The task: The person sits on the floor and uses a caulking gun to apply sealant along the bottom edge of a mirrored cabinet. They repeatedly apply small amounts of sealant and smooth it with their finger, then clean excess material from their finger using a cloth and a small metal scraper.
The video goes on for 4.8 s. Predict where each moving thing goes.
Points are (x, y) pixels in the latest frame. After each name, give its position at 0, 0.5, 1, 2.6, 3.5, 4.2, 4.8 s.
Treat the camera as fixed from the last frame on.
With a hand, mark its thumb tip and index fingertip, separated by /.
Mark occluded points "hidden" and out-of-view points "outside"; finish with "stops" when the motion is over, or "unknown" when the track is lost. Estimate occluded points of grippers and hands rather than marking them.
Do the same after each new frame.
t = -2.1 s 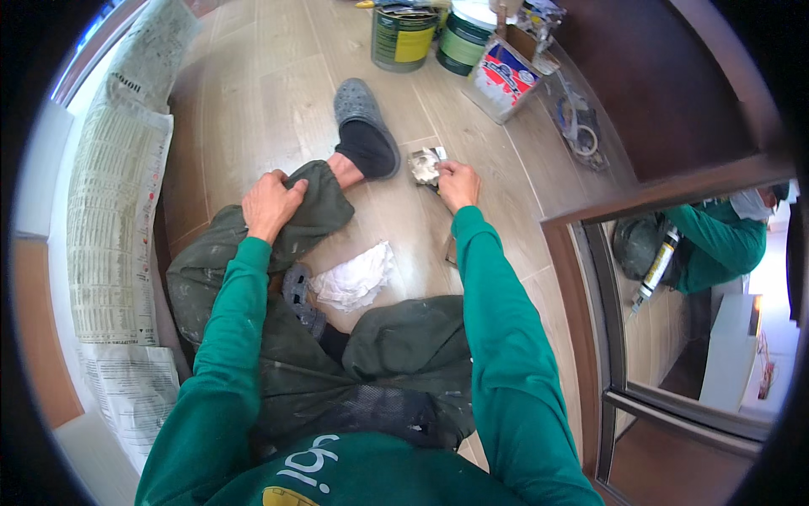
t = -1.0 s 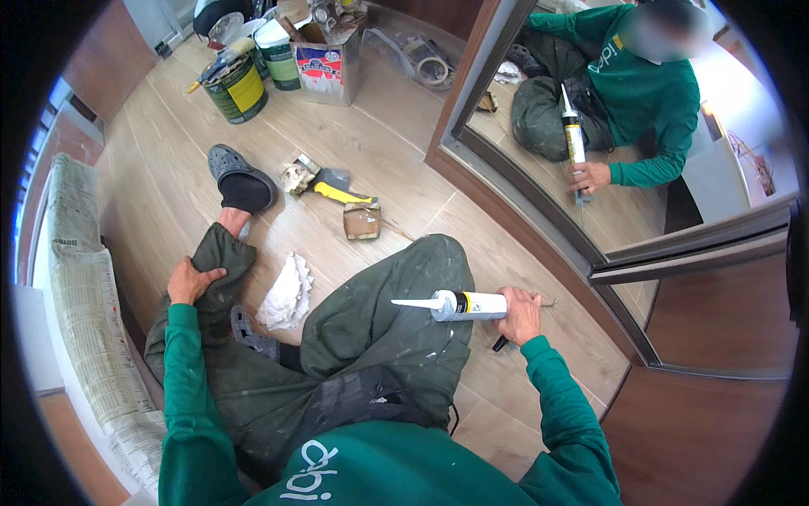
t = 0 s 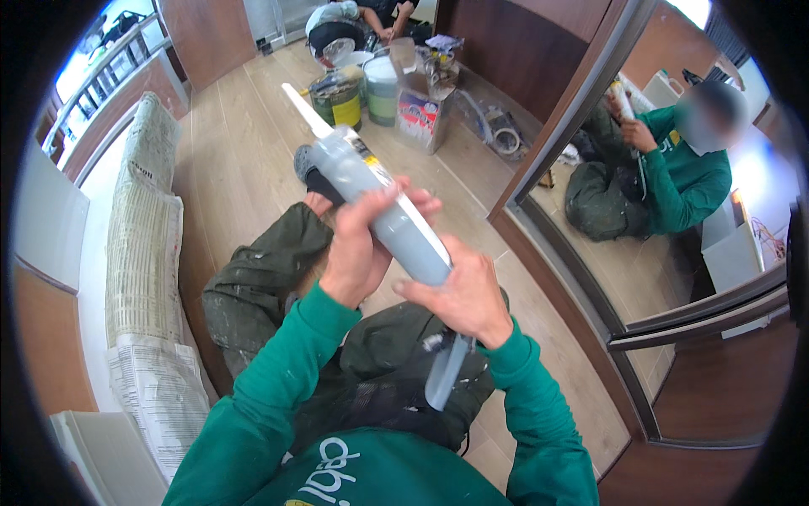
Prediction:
grey caulking gun with white sealant cartridge: (394, 218) (298, 208) (317, 220) (406, 234) (335, 212) (363, 186) (399, 202)
left hand: (385, 190)/(406, 185) (232, 172)/(259, 162) (261, 178)/(290, 176) (372, 195)/(391, 197) (291, 175)/(315, 178) (376, 253)/(374, 218) (418, 323)/(425, 258)
right hand: (412, 291)/(429, 256) (483, 292)/(455, 293) (467, 299)/(445, 290) (446, 309)/(428, 290) (406, 267)/(372, 252) (367, 286)/(366, 265) (381, 316)/(394, 285)

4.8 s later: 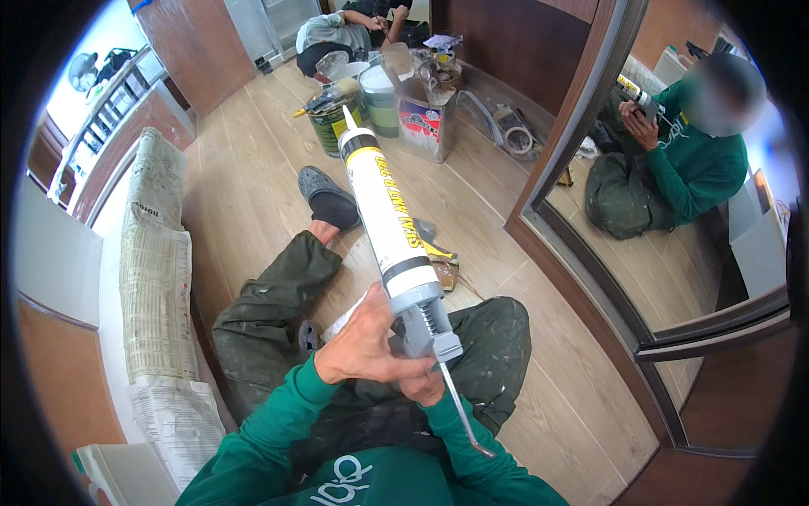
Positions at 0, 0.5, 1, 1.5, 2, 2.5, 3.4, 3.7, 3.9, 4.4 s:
grey caulking gun with white sealant cartridge: (394, 234) (369, 251) (365, 251) (423, 265) (501, 318) (547, 327) (551, 321) (550, 314) stops
left hand: (422, 361)/(426, 293) (499, 431)/(543, 394) (489, 431)/(520, 397) (316, 288)/(330, 274) (467, 245)/(474, 250) (541, 272)/(538, 275) (550, 269)/(543, 281) (549, 263)/(541, 277) stops
right hand: (386, 351)/(398, 319) (383, 365)/(387, 314) (387, 368)/(380, 320) (441, 387)/(428, 343) (509, 409)/(494, 398) (555, 399)/(528, 408) (543, 373)/(532, 380) (538, 364)/(531, 370) stops

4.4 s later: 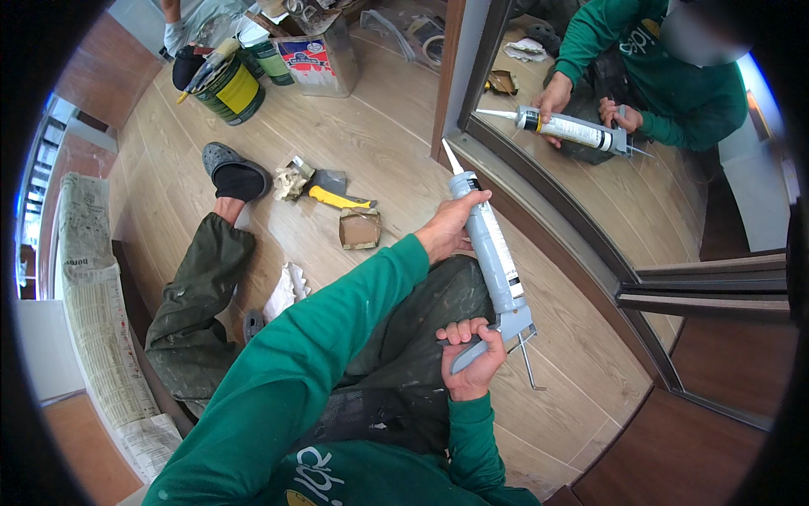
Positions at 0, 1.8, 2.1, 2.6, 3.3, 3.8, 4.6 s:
grey caulking gun with white sealant cartridge: (496, 259) (494, 262) (495, 259) (495, 258) (493, 257) (498, 269) (128, 411)
right hand: (486, 327)/(478, 333) (481, 331)/(478, 339) (481, 327)/(477, 337) (481, 327)/(475, 335) (481, 329)/(475, 337) (490, 349)/(481, 350) (423, 250)/(420, 235)

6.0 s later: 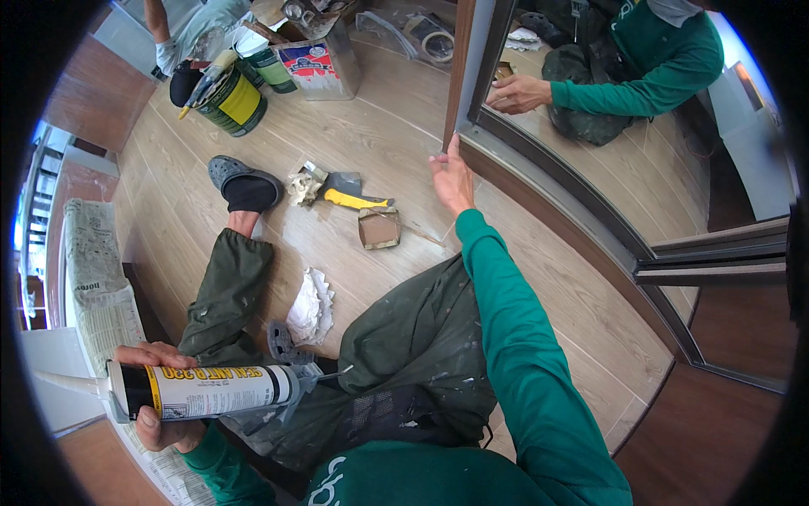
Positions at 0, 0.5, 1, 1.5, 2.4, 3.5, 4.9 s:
grey caulking gun with white sealant cartridge: (227, 388) (229, 386) (234, 385) (238, 382) (255, 370) (250, 370) (280, 357)
left hand: (146, 411)/(150, 355) (151, 407)/(153, 351) (162, 407)/(159, 352) (167, 404)/(163, 348) (190, 397)/(174, 334) (192, 396)/(175, 337) (202, 364)/(190, 307)
right hand: (431, 159)/(460, 134) (430, 169)/(451, 141) (435, 161)/(461, 133) (433, 161)/(459, 135) (435, 165)/(458, 138) (438, 169)/(459, 138) (429, 168)/(442, 148)

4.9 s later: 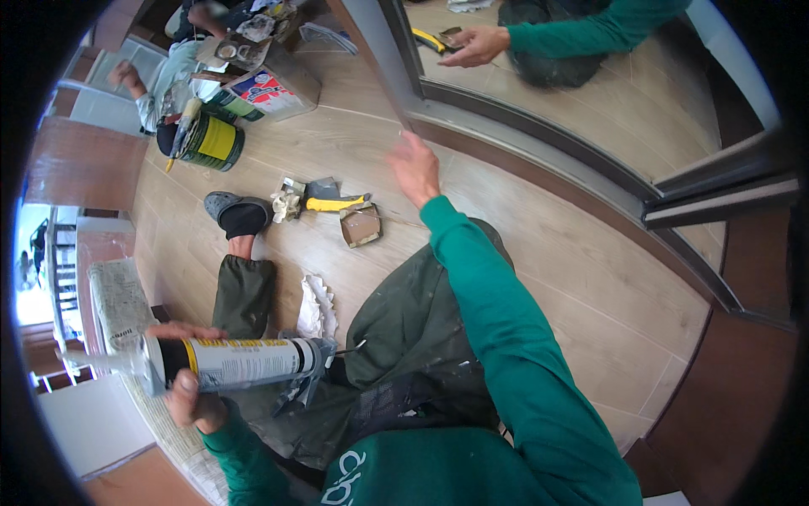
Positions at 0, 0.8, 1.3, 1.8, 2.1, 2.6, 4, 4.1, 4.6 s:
grey caulking gun with white sealant cartridge: (253, 361) (476, 239) (502, 228) (490, 210) (489, 209) stops
left hand: (184, 372)/(179, 330) (394, 168)/(410, 167) (457, 160)/(474, 172) (451, 142)/(463, 152) (451, 142)/(467, 155) (447, 138)/(465, 152) (446, 143)/(468, 159) (446, 138)/(468, 154) (448, 140)/(460, 149)
right hand: (393, 155)/(404, 131) (529, 360)/(482, 311) (509, 316)/(495, 328) (491, 293)/(484, 301) (488, 292)/(482, 297) (485, 291)/(479, 294) stops

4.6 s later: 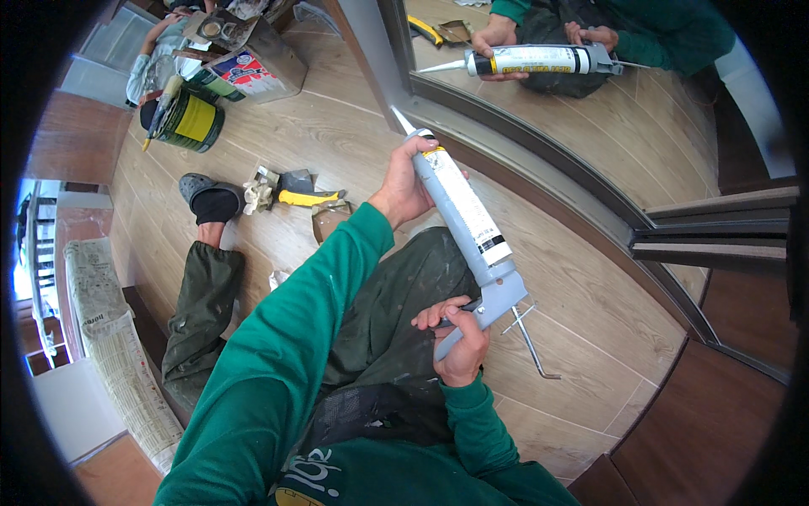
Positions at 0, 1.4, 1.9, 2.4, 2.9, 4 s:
grey caulking gun with white sealant cartridge: (465, 218) (174, 346) (183, 323) (188, 322) (192, 321) (198, 319)
left hand: (433, 142)/(445, 152) (120, 373)/(118, 336) (139, 343)/(136, 313) (142, 336)/(141, 313) (144, 338)/(143, 314) (141, 329)/(143, 303)
right hand: (454, 308)/(446, 309) (410, 144)/(412, 110) (404, 136)/(415, 107) (400, 136)/(413, 106) (397, 142)/(409, 105) (389, 131)/(398, 106)

